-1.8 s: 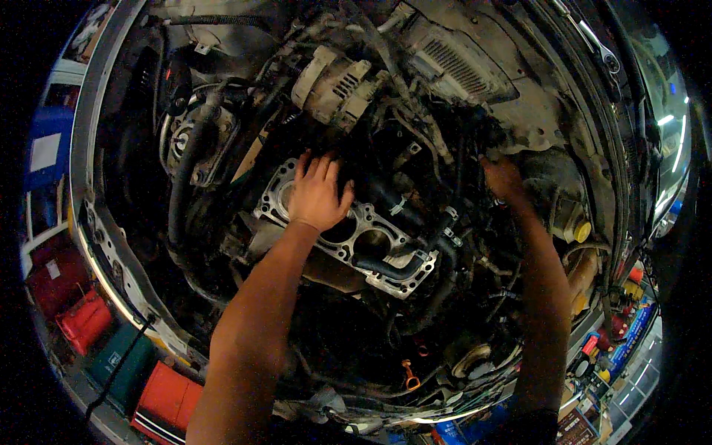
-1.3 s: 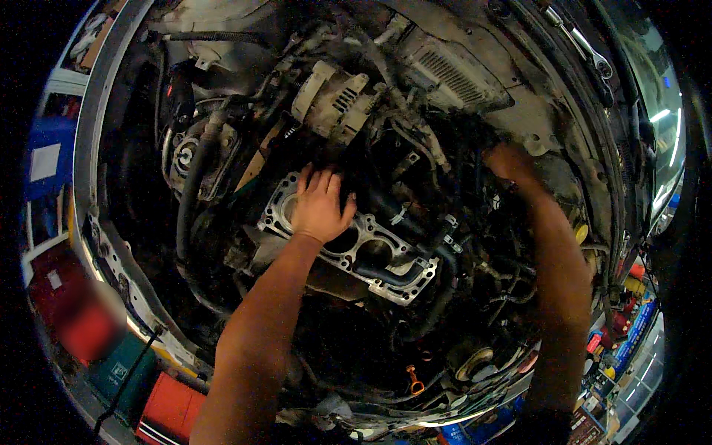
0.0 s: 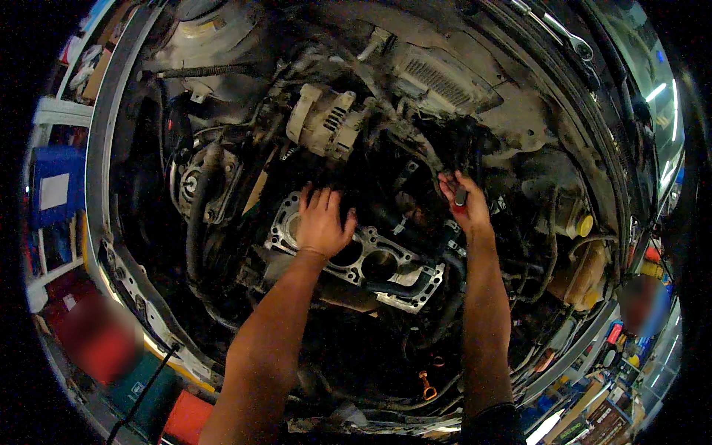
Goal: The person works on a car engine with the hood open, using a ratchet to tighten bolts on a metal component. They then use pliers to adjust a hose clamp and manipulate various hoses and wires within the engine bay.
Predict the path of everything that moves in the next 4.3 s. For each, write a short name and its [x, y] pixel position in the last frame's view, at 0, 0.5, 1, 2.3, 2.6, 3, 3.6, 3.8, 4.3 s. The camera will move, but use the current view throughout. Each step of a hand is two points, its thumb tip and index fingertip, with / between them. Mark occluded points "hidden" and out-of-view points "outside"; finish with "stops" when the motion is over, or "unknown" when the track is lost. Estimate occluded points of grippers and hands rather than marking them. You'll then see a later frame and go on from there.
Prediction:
red-handled locking pliers: [459, 198] [457, 185] [435, 182] [478, 186] [484, 185] [486, 186] [458, 177] [455, 174] [473, 170]
right hand: [460, 169]/[455, 174] [465, 159]/[457, 170] [454, 151]/[446, 161] [475, 166]/[463, 168] [484, 164]/[471, 166] [474, 162]/[475, 170] [455, 154]/[455, 158] [457, 148]/[456, 151] [469, 144]/[471, 153]

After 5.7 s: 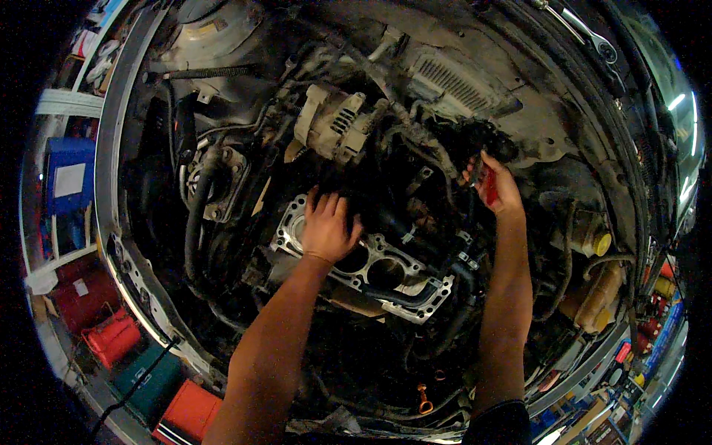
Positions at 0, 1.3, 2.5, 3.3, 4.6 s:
red-handled locking pliers: [484, 178] [486, 175] [437, 237] [528, 381] [516, 401]
black rubber hose with metal clamps: [463, 247] [463, 247] [463, 247] [463, 247] [482, 262]
left hand: [356, 217]/[343, 199] [358, 218]/[345, 199] [350, 217]/[338, 198] [347, 201]/[331, 179] [353, 211]/[340, 193]
right hand: [484, 152]/[477, 157] [482, 148]/[480, 152] [450, 195]/[435, 197] [512, 393]/[524, 390] [467, 276]/[474, 274]

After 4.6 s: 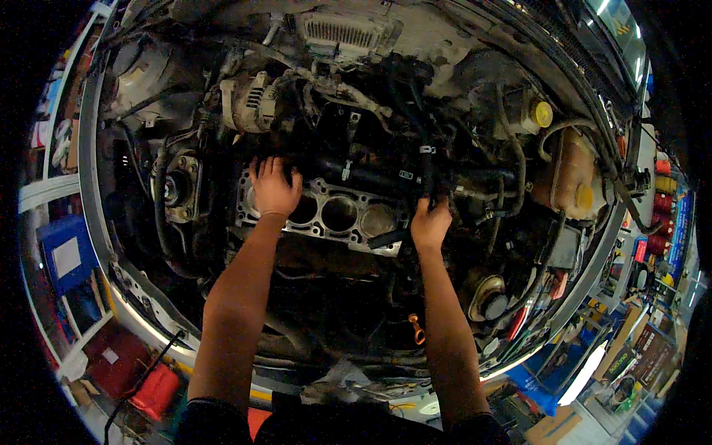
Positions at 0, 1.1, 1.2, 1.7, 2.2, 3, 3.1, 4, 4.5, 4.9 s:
black rubber hose with metal clamps: [428, 176] [420, 180] [419, 180] [425, 175] [423, 175] [421, 174] [419, 173] [395, 157] [401, 160] [405, 162]
left hand: [294, 170]/[280, 159] [293, 169]/[279, 160] [292, 170]/[278, 160] [291, 170]/[278, 160] [291, 170]/[278, 159] [290, 170]/[277, 159] [289, 169]/[277, 160] [297, 179]/[277, 161] [406, 213]/[393, 194] [422, 207]/[396, 193]
right hand: [424, 196]/[433, 194] [411, 213]/[416, 230] [412, 213]/[416, 229] [411, 204]/[414, 229] [405, 206]/[411, 229] [405, 204]/[408, 223] [404, 204]/[407, 227] [508, 367]/[512, 358] [512, 334]/[530, 329] [512, 313]/[528, 307]

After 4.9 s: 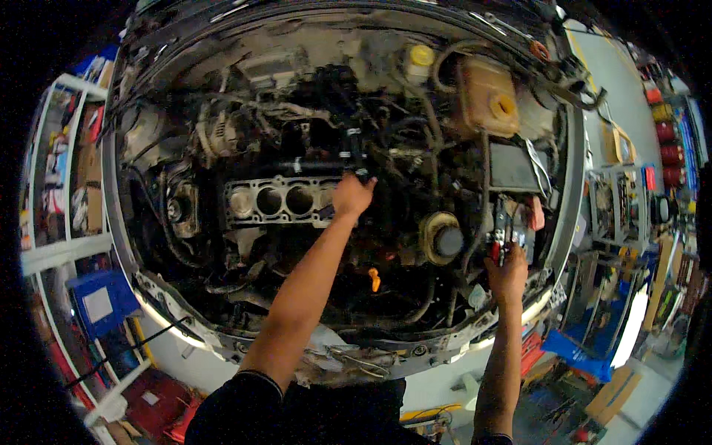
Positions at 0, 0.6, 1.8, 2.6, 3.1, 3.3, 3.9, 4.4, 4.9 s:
red-handled locking pliers: [500, 238] [478, 256] [365, 153] [367, 155] [350, 156] [344, 154] [340, 156] [340, 152] [351, 160]
black rubber hose with metal clamps: [357, 152] [329, 157] [314, 148] [313, 150] [314, 163] [318, 164] [332, 173] [337, 171] [330, 169]
left hand: [373, 182]/[349, 177] [322, 185]/[308, 176] [290, 168]/[286, 173] [291, 170]/[286, 177] [297, 181]/[295, 181] [299, 183]/[294, 182] [317, 190]/[308, 190] [324, 191]/[314, 189] [314, 187]/[310, 185]
right hand: [493, 258]/[509, 247] [475, 236]/[477, 237] [366, 164]/[373, 163] [368, 165]/[378, 165] [359, 171]/[371, 171] [362, 170]/[374, 168] [358, 170]/[374, 164] [359, 165]/[373, 161] [369, 174]/[384, 170]

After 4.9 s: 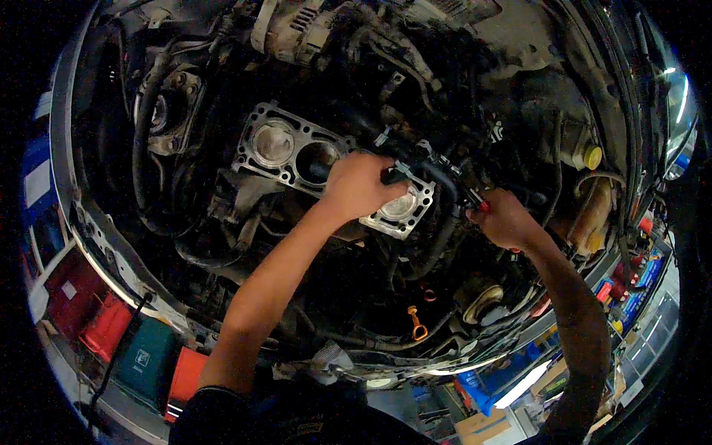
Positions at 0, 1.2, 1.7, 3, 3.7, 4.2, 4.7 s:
red-handled locking pliers: [472, 197] [439, 177] [455, 182] [456, 191] [453, 192] [454, 197] [467, 183]
black rubber hose with metal clamps: [413, 158] [405, 121] [414, 131] [414, 148] [410, 149] [408, 151] [403, 134]
left hand: [403, 188]/[389, 173] [393, 139]/[386, 154] [404, 154]/[395, 164] [403, 174]/[391, 182] [399, 175]/[388, 182] [399, 176]/[388, 183] [386, 145]/[382, 163]
right hand: [469, 214]/[483, 218] [430, 195]/[435, 196] [451, 201]/[458, 203] [452, 211]/[456, 206] [447, 215]/[442, 203] [449, 218]/[451, 212] [467, 207]/[473, 202]

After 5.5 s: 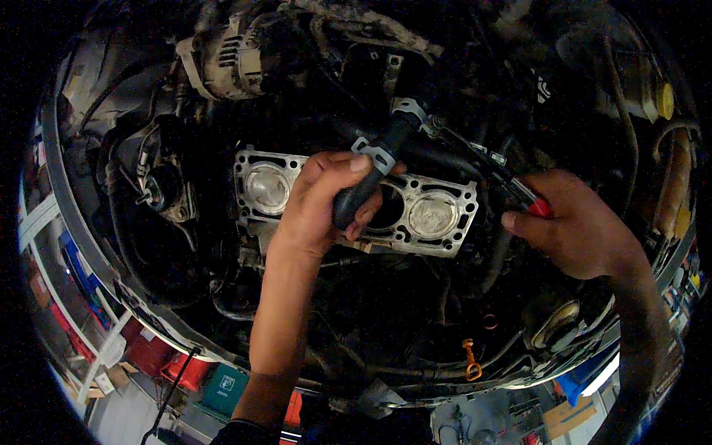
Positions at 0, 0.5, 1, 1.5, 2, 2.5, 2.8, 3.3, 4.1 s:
red-handled locking pliers: [507, 185] [479, 180] [487, 195] [490, 192] [502, 196] [497, 200] stops
black rubber hose with metal clamps: [393, 133] [369, 125] [377, 138] [376, 135] [391, 143] [381, 141] [386, 145] [382, 146] [392, 150]
left hand: [362, 153]/[399, 171] [315, 145]/[377, 164] [331, 154]/[382, 174] [330, 156]/[381, 177] [362, 169]/[387, 180] [343, 165]/[383, 178] [356, 172]/[383, 178] [346, 167]/[377, 175] [369, 177]/[386, 189]
right hand: [511, 225]/[522, 219] [475, 207]/[477, 191] [490, 222]/[489, 204] [492, 221]/[495, 203] [504, 225]/[505, 208] [497, 228]/[499, 208] [499, 229]/[501, 211] [496, 228]/[499, 210] [495, 235]/[498, 206]

